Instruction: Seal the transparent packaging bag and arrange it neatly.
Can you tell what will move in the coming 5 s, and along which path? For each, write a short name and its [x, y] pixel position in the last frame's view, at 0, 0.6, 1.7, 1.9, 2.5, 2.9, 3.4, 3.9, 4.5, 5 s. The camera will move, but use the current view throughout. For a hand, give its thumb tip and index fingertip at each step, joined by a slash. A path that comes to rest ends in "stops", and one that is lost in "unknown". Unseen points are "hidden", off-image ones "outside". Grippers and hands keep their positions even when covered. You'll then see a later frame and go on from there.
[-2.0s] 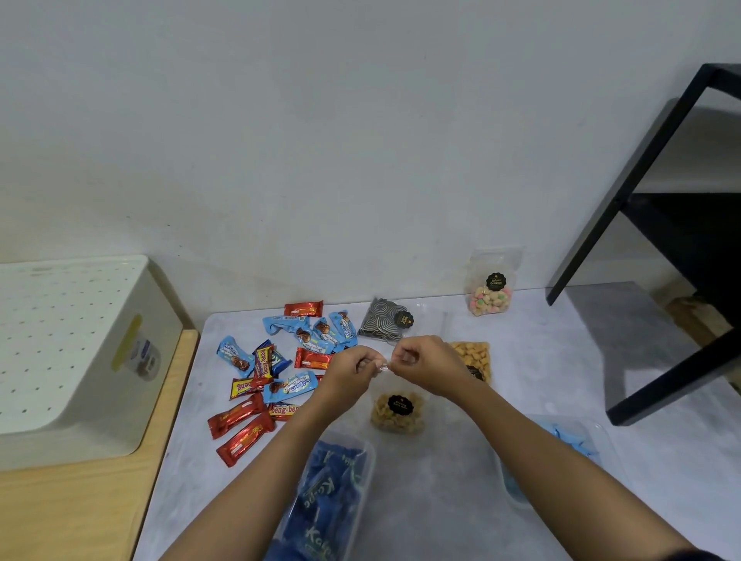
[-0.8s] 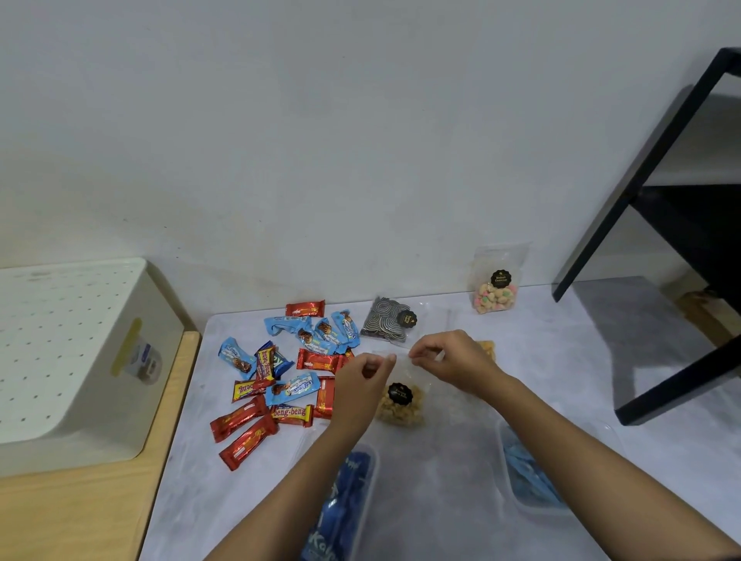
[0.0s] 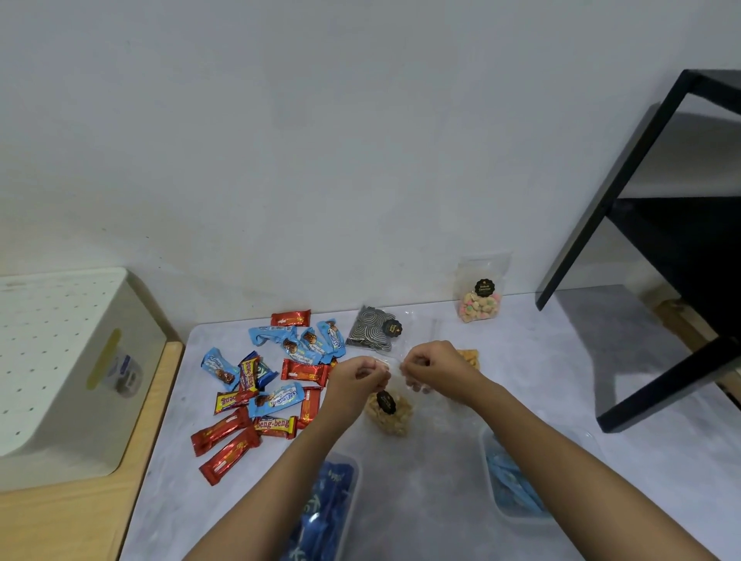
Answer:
clear bag of pale yellow snacks: [389, 405] [386, 402] [430, 334] [476, 317] [490, 308] stops
clear bag of dark striped snacks: [383, 329] [383, 329] [383, 329] [383, 329] [383, 329] [383, 329] [372, 339] [381, 338] [392, 375] [388, 393]
left hand: [384, 369]/[389, 374] [379, 371]/[384, 372] [417, 312]/[408, 298] [458, 302]/[459, 290] [469, 288]/[471, 285] [430, 314]/[427, 300] [404, 319]/[404, 322] [377, 309]/[378, 315] [367, 354]/[370, 350] [361, 351]/[361, 341]
right hand: [403, 366]/[406, 380] [419, 373]/[401, 373] [468, 303]/[470, 297] [514, 287]/[513, 280] [518, 271]/[526, 262] [504, 303]/[506, 295] [404, 351]/[419, 331] [407, 318]/[406, 306] [427, 344]/[421, 341] [429, 354]/[427, 335]

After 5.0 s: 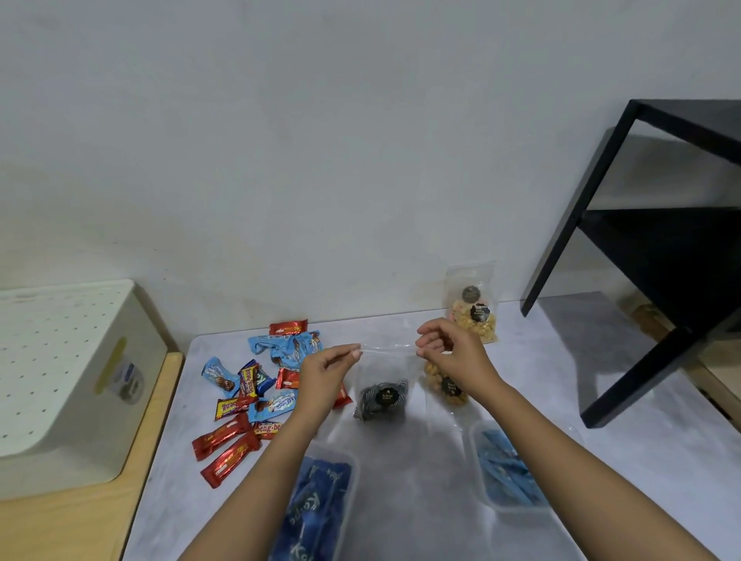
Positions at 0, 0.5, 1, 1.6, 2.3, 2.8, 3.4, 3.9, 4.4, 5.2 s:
clear bag of dark striped snacks: [383, 391] [383, 394] [391, 387] [390, 385] [390, 387] [390, 387] [393, 391] [399, 397] [398, 397] [390, 388]
left hand: [357, 352]/[357, 342] [354, 357]/[355, 347] [356, 352]/[359, 346] [359, 347]/[365, 347] [362, 349]/[366, 349] [364, 352]/[369, 351] [367, 355]/[372, 355] [374, 361]/[384, 364] [372, 361]/[382, 369] [369, 348]/[376, 349]
right hand: [420, 354]/[418, 335] [419, 363]/[420, 357] [417, 350]/[425, 355] [417, 353]/[414, 356] [410, 354]/[408, 356] [400, 354]/[400, 360] [394, 358]/[392, 363] [395, 362]/[395, 367] [395, 358]/[397, 365] [389, 353]/[396, 354]

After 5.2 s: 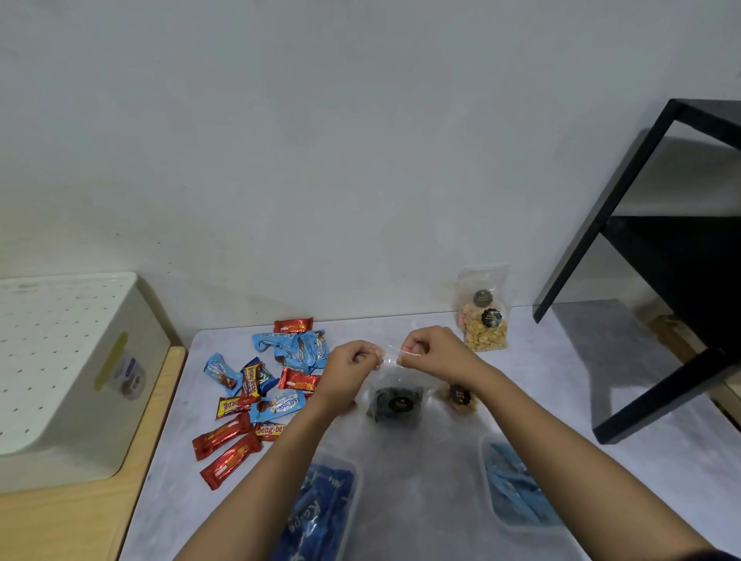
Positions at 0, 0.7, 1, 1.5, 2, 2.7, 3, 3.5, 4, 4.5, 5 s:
left hand: [376, 354]/[383, 355] [378, 362]/[377, 362] [379, 358]/[380, 357] [384, 362]/[387, 363] [379, 369]/[381, 364] [370, 359]/[375, 356] [378, 360]/[371, 365] [389, 365]/[394, 368] [391, 369]/[395, 369] stops
right hand: [397, 360]/[404, 362] [417, 369]/[425, 370] [418, 367]/[425, 369] [401, 367]/[400, 371] [403, 368]/[401, 371] [406, 364]/[402, 366] [418, 362]/[412, 360] [413, 377]/[409, 371] [418, 367]/[413, 379] [410, 365]/[419, 381] [433, 388]/[422, 383]

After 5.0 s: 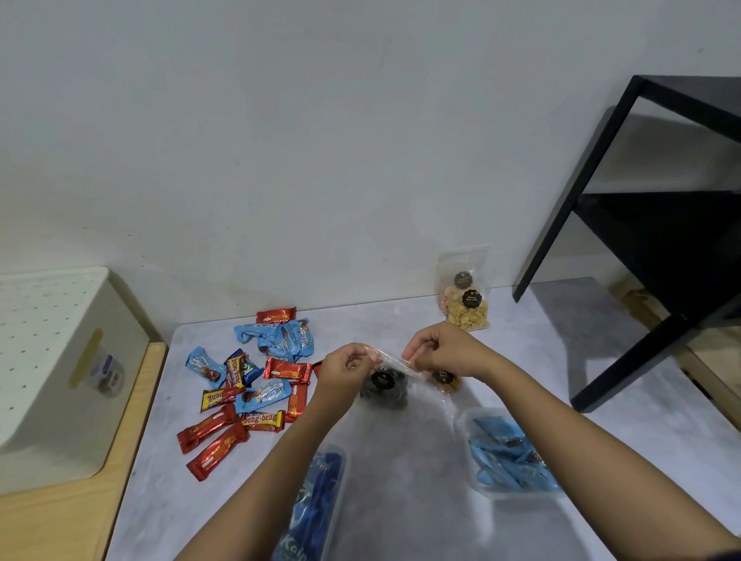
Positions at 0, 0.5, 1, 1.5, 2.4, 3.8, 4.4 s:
clear bag of dark striped snacks: [386, 381] [387, 382] [391, 351] [378, 362] [416, 299] [410, 291] [410, 291]
clear bag of golden-orange snacks: [443, 379] [443, 379] [443, 379] [443, 379] [443, 379] [430, 344] [403, 353]
left hand: [372, 356]/[377, 356] [381, 363]/[388, 368] [383, 334]/[391, 337] [372, 359]/[341, 318] [399, 302]/[381, 270] [393, 375]/[392, 358] [396, 334]/[401, 324]
right hand: [416, 367]/[404, 363] [410, 364]/[403, 360] [406, 332]/[401, 326] [405, 324]/[399, 320] [439, 259]/[443, 253] [416, 379]/[431, 350] [408, 372]/[406, 365]

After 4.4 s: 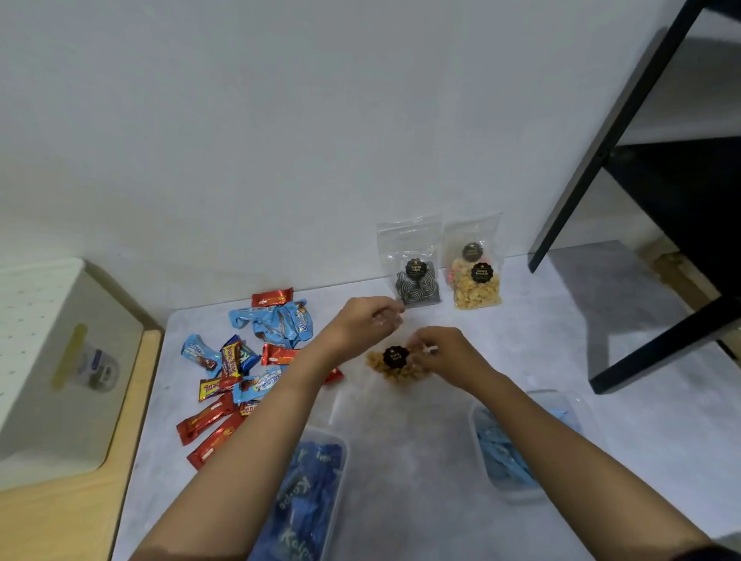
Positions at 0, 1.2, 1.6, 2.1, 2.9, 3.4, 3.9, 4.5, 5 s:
clear bag of golden-orange snacks: [396, 357] [397, 371] [397, 373] [395, 376] [395, 380] [396, 379] [391, 384] stops
left hand: [395, 321]/[401, 308] [371, 334]/[375, 328] [371, 331]/[377, 327] [367, 327]/[377, 336] [371, 330]/[379, 337] [370, 333]/[380, 339] [371, 335]/[379, 341] [380, 340]/[388, 347] [379, 342]/[384, 348]
right hand: [411, 359]/[408, 351] [435, 338]/[433, 338] [432, 339]/[432, 340] [430, 343]/[429, 346] [418, 344]/[416, 348] [413, 343]/[413, 347] [397, 346]/[399, 350] stops

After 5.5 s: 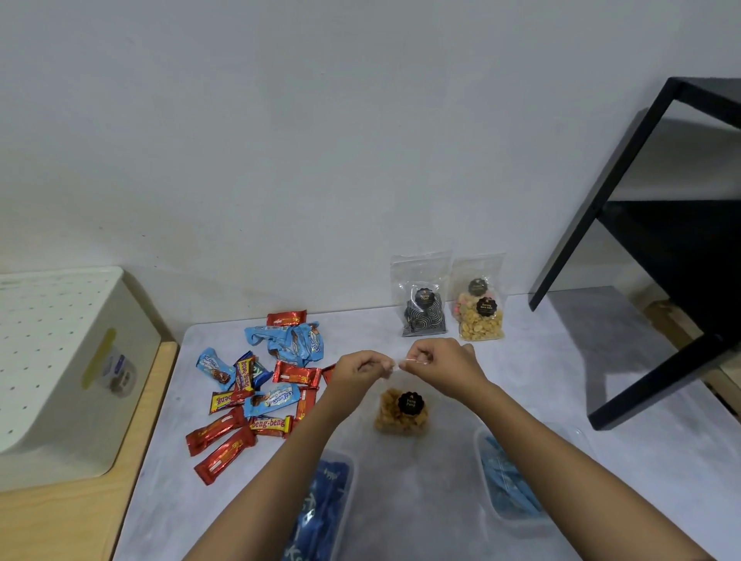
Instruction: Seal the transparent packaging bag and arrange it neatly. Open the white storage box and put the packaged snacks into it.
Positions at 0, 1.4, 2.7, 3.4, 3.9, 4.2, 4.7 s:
clear bag of golden-orange snacks: [404, 404] [418, 393] [457, 313] [435, 365] hidden hidden hidden
left hand: [388, 365]/[393, 367] [398, 364]/[399, 359] [421, 297]/[417, 293] [211, 517]/[204, 488] outside outside outside
right hand: [399, 357]/[411, 368] [451, 364]/[453, 368] [471, 291]/[469, 287] [319, 471]/[310, 436] outside outside outside

